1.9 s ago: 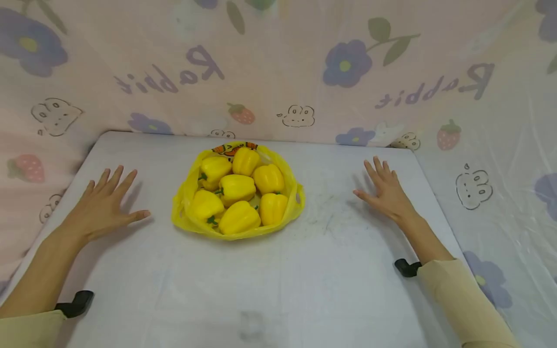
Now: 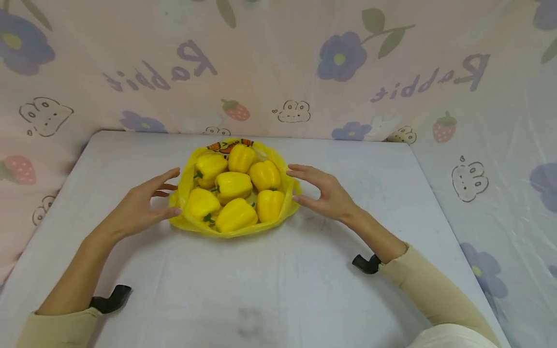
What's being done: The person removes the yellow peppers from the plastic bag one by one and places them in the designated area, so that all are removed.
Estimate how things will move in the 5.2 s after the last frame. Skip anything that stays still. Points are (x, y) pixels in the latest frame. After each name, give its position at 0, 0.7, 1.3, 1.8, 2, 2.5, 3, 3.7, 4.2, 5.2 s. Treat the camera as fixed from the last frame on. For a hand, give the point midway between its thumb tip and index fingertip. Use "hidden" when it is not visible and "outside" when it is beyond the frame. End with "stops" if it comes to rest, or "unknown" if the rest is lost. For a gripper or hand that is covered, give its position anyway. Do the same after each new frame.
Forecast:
yellow bell pepper: (270, 206) (270, 206) (269, 206) (268, 207) (269, 205) (274, 194) (283, 181) (296, 164) (313, 152) (316, 148)
left hand: (182, 190) (194, 189) stops
right hand: (293, 187) (274, 199) (267, 205) (266, 207) (267, 205) (275, 193) (285, 179) (299, 163) (317, 149) (321, 145)

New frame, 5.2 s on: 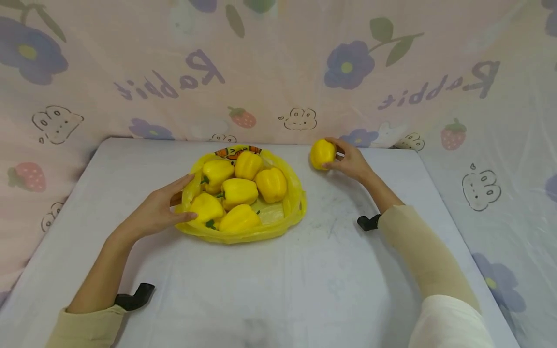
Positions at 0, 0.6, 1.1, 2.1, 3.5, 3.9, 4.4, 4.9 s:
right hand: (327, 152) (325, 153) (325, 148) (303, 160) (271, 181) (270, 183) (271, 185) (274, 179)

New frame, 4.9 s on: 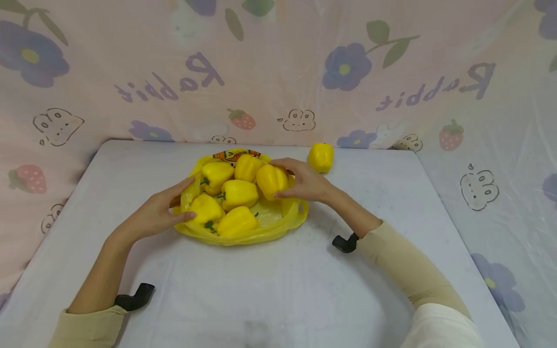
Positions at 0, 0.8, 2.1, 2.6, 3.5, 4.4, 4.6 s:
yellow bell pepper: (272, 181) (284, 163) (328, 143) (340, 142) (347, 151) (347, 157) (347, 158)
right hand: (273, 180) (286, 161) (331, 139) (342, 137) (351, 145) (349, 152) (349, 151)

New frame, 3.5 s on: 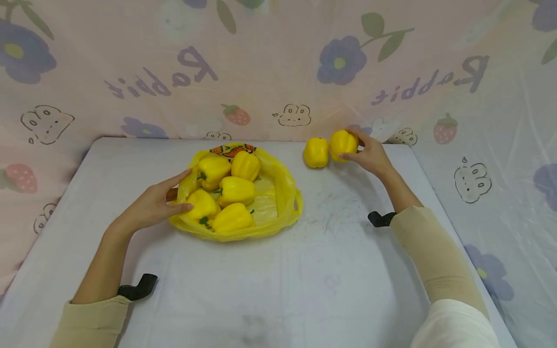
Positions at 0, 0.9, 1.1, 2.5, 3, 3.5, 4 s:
right hand: (346, 141) (345, 148) (344, 147) (307, 142) (286, 150) (264, 159) (255, 162)

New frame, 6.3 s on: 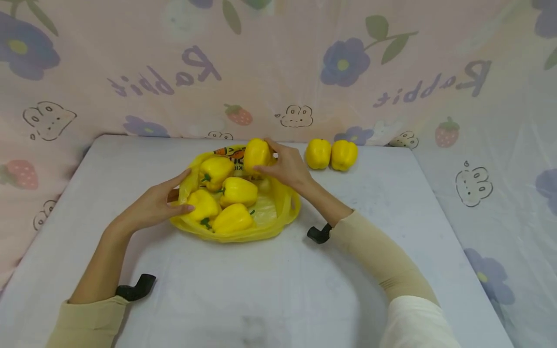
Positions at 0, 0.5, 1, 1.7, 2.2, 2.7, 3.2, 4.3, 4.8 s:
yellow bell pepper: (258, 157) (266, 146) (284, 141) (310, 138) (331, 134) (350, 132) (365, 135) (369, 157) (367, 158)
right hand: (261, 152) (269, 144) (288, 139) (315, 133) (337, 129) (357, 126) (373, 129) (376, 151) (377, 151)

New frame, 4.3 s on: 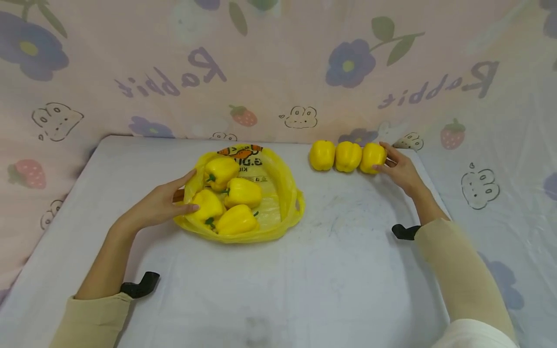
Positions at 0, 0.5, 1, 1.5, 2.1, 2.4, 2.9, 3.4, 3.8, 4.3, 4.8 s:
right hand: (381, 152) (381, 153) (382, 146) (363, 149) (331, 157) (319, 163) (294, 171) (271, 179) (257, 183) (244, 191) (239, 192)

